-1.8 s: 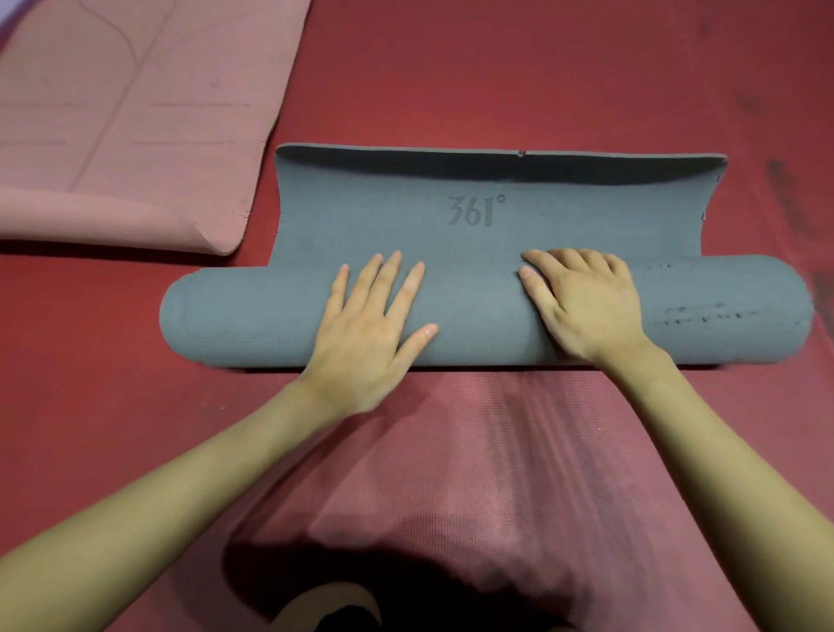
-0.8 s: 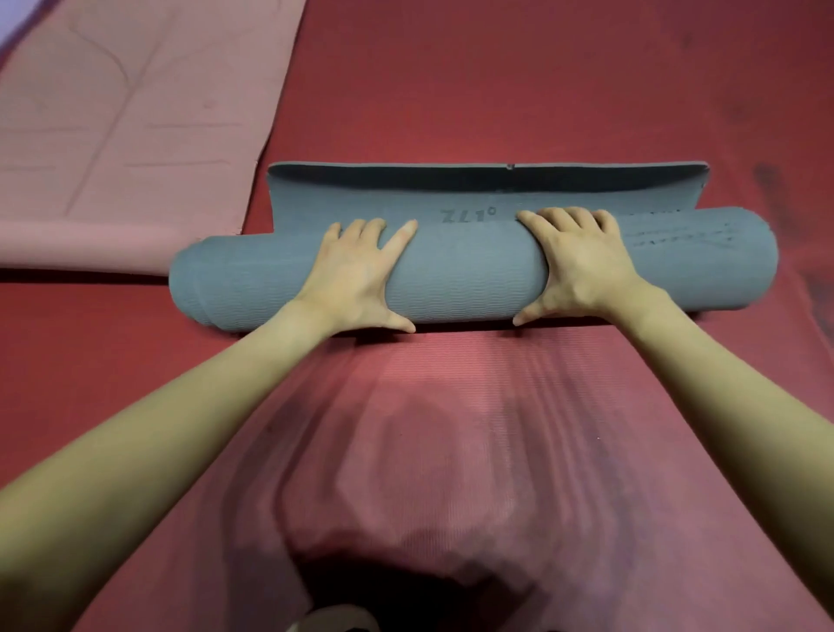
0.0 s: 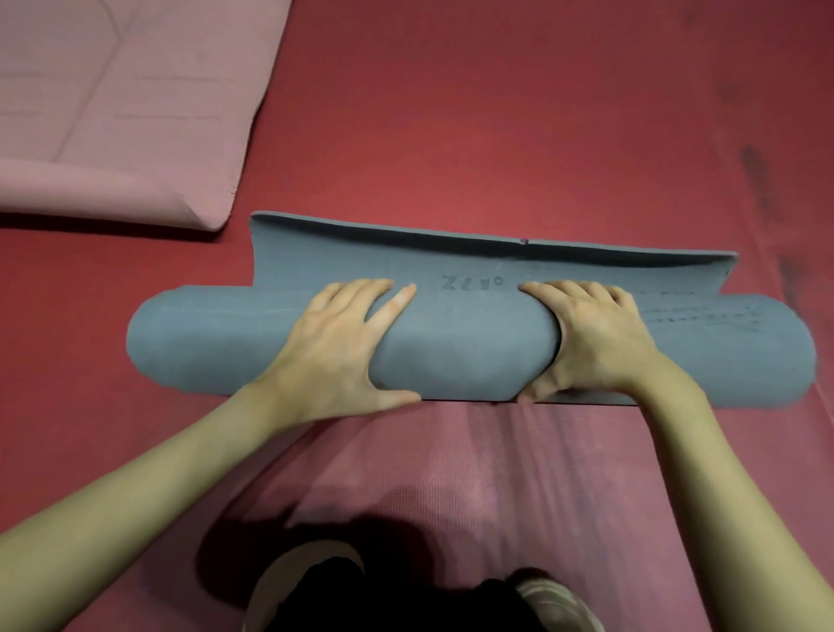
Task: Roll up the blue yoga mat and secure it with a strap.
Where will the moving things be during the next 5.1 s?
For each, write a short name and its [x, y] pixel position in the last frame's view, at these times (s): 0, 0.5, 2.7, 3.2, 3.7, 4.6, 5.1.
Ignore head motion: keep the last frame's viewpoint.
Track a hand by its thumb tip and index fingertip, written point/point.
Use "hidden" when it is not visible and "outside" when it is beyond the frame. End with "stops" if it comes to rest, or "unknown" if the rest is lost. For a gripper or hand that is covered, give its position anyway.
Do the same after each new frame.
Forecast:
blue-gray yoga mat: [472, 332] [481, 300] hidden hidden [34, 302] hidden hidden
left hand: [418, 399]/[404, 286] [430, 262]/[410, 212] outside outside outside unknown
right hand: [512, 408]/[515, 288] [491, 384]/[510, 257] unknown

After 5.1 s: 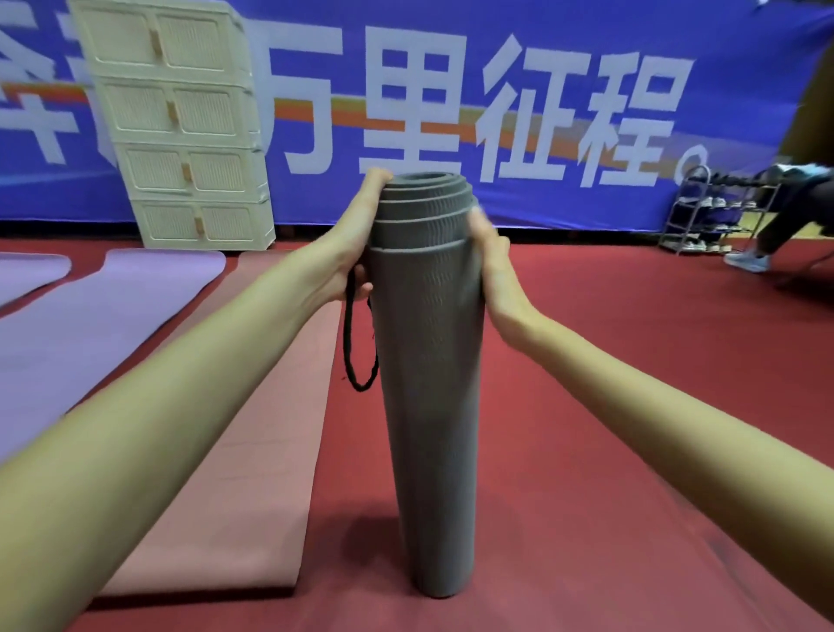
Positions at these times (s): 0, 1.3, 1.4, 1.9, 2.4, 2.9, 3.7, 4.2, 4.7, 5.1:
blue-gray yoga mat: [430, 378] [420, 408] [412, 412] [347, 449] [302, 500] [283, 508] [303, 493] [308, 494] [314, 486] [355, 457]
black elastic loop strap: [357, 332] [339, 351] [322, 354] [171, 382] [144, 279] [134, 284] [94, 321] [156, 347] [209, 340] [301, 354]
left hand: [403, 171]/[382, 236] [372, 239]/[362, 254] [355, 247]/[343, 258] [230, 236]/[235, 256] [129, 254]/[156, 253] [168, 264]/[196, 264] [137, 267]/[161, 321] [117, 358]/[121, 383] [162, 353]/[181, 386] [237, 356]/[258, 356]
right hand: [458, 210]/[451, 240] [404, 226]/[399, 246] [387, 317]/[402, 259] [266, 359]/[302, 241] [180, 430]/[260, 258] [160, 443]/[205, 297] [158, 387]/[247, 297] [143, 390]/[239, 303] [201, 370]/[280, 292] [351, 269]/[368, 289]

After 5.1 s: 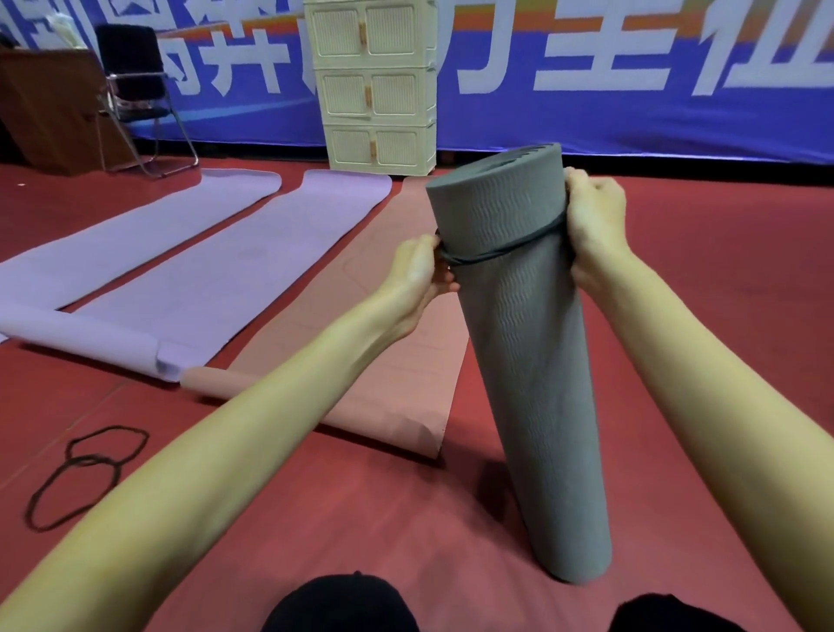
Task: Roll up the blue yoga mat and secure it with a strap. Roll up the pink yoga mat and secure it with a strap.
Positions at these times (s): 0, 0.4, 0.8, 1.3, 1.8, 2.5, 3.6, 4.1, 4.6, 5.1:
blue-gray yoga mat: [528, 358] [530, 355] [518, 341] [515, 344] [499, 355] [498, 317] [579, 382] stops
pink yoga mat: [371, 306] [371, 306] [371, 306] [371, 306] [371, 306] [371, 306] [371, 306] [371, 306] [371, 306] [247, 317]
black elastic loop strap: [506, 248] [519, 262] [520, 330] [521, 362] [505, 372] [537, 326] [575, 384] stops
left hand: [437, 249]/[456, 251] [445, 242]/[465, 253] [461, 332]/[467, 350] [456, 346]/[461, 363] [394, 200]/[398, 244] [420, 313]/[422, 290] [541, 477]/[544, 448] unknown
right hand: [556, 174]/[572, 196] [591, 211]/[595, 238] [584, 318]/[594, 339] [588, 350]/[593, 369] [528, 329]/[534, 307] [516, 364]/[519, 286] [579, 421]/[597, 404] unknown

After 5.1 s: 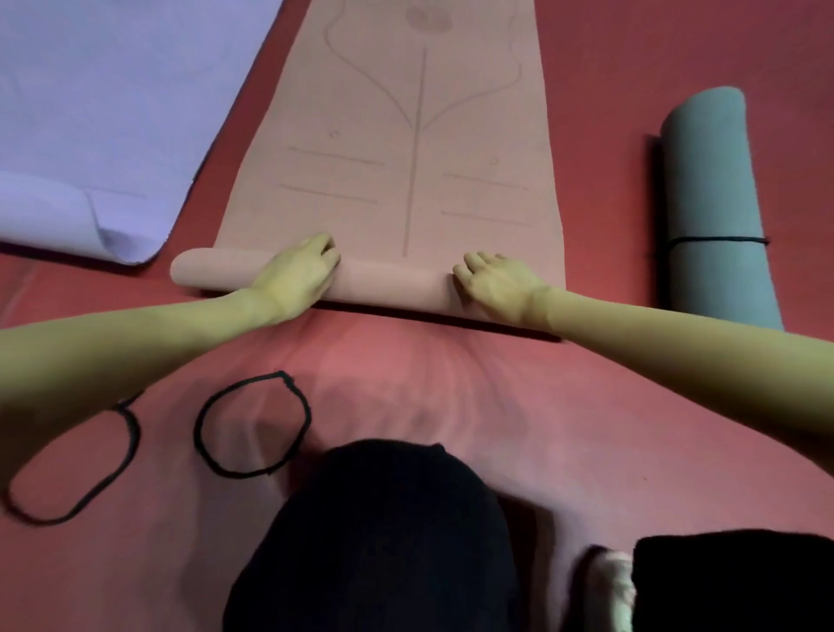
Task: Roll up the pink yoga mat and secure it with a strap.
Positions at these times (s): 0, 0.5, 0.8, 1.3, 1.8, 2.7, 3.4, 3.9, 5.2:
pink yoga mat: [410, 156] [406, 204] [405, 222] [408, 244] [407, 246] [404, 252] [404, 251] [408, 248] [411, 234]
left hand: [326, 270]/[319, 268] [304, 288]/[294, 285] [303, 312]/[300, 295] [299, 334]/[301, 327] [313, 332]/[310, 326] [302, 318]/[303, 317] [304, 323]/[302, 321] [313, 310]/[316, 301] [320, 299]/[314, 288]
right hand: [478, 281]/[469, 271] [463, 322]/[469, 309] [461, 335]/[463, 329] [455, 356]/[460, 352] [454, 361]/[456, 360] [448, 333]/[461, 333] [448, 333]/[465, 336] [447, 330]/[461, 329] [455, 305]/[464, 316]

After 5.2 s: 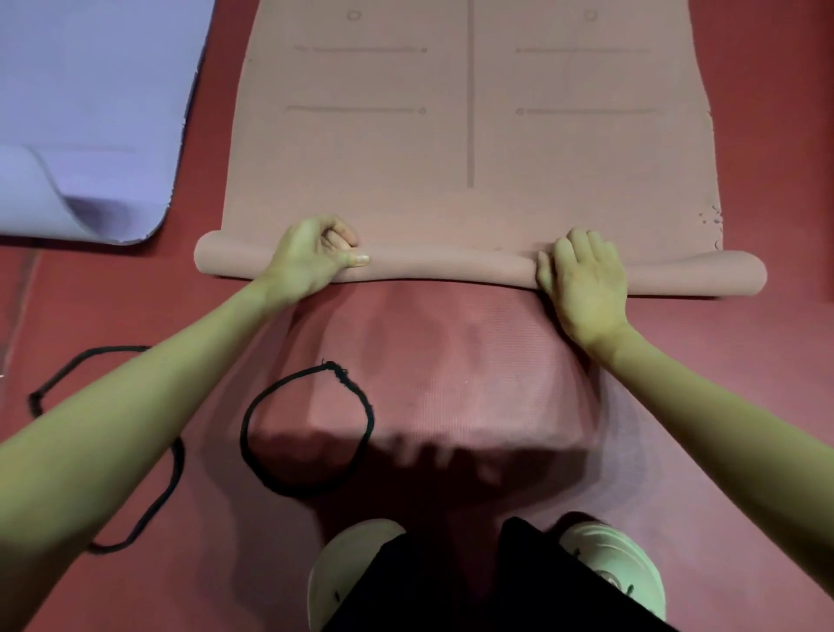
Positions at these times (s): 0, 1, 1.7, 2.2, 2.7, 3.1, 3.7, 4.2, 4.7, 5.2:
pink yoga mat: [472, 150] [471, 120] [473, 106] [473, 87] [474, 86] [475, 84] [473, 76] [472, 66] [467, 52] [472, 140]
left hand: [366, 260]/[356, 246] [371, 224]/[353, 225] [390, 234]/[358, 216] [381, 202]/[369, 188] [392, 201]/[359, 183] [387, 186]/[369, 172] [400, 169]/[362, 167] [399, 148]/[368, 144] [389, 173]/[355, 165] [384, 276]/[355, 265]
right hand: [551, 249]/[565, 263] [541, 229]/[562, 245] [538, 196]/[555, 204] [515, 201]/[550, 203] [516, 176]/[545, 176] [501, 195]/[531, 176] [500, 177]/[531, 165] [494, 181]/[524, 149] [503, 181]/[532, 164] [503, 290]/[528, 264]

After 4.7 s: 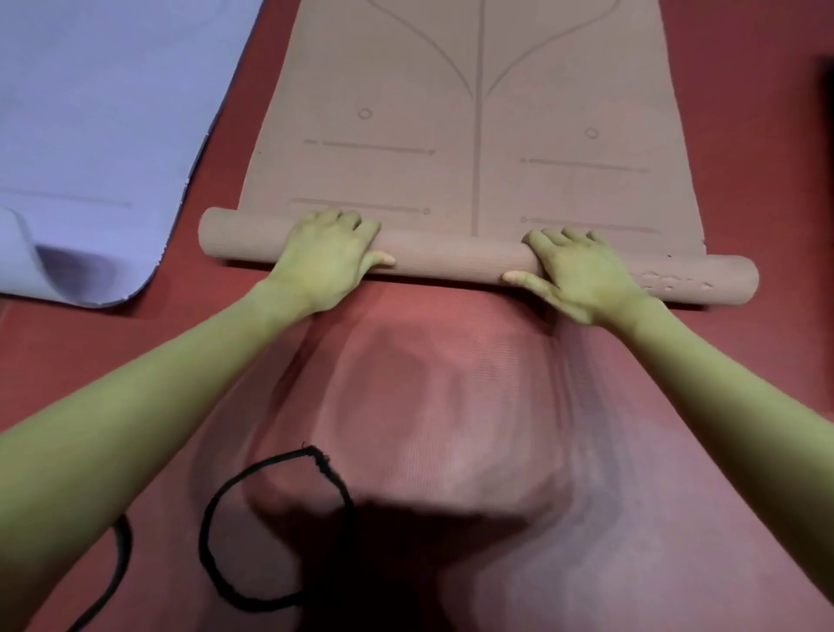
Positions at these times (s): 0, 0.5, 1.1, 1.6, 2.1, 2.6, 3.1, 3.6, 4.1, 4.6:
pink yoga mat: [476, 150] [477, 232] [481, 216] [480, 197] [480, 186] [482, 187] [481, 181] [481, 160] [481, 146] [482, 132]
left hand: [391, 255]/[357, 240] [377, 360]/[348, 341] [389, 358]/[353, 331] [396, 315]/[363, 302] [395, 304]/[369, 275] [406, 311]/[381, 264] [411, 280]/[390, 245] [420, 279]/[395, 234] [421, 235]/[405, 201] [434, 203]/[422, 175]
right hand: [506, 272]/[534, 253] [503, 386]/[527, 353] [507, 352]/[544, 342] [494, 337]/[535, 329] [495, 296]/[527, 301] [494, 300]/[516, 277] [513, 302]/[526, 262] [508, 259]/[513, 244] [499, 251]/[515, 220] [509, 242]/[527, 195]

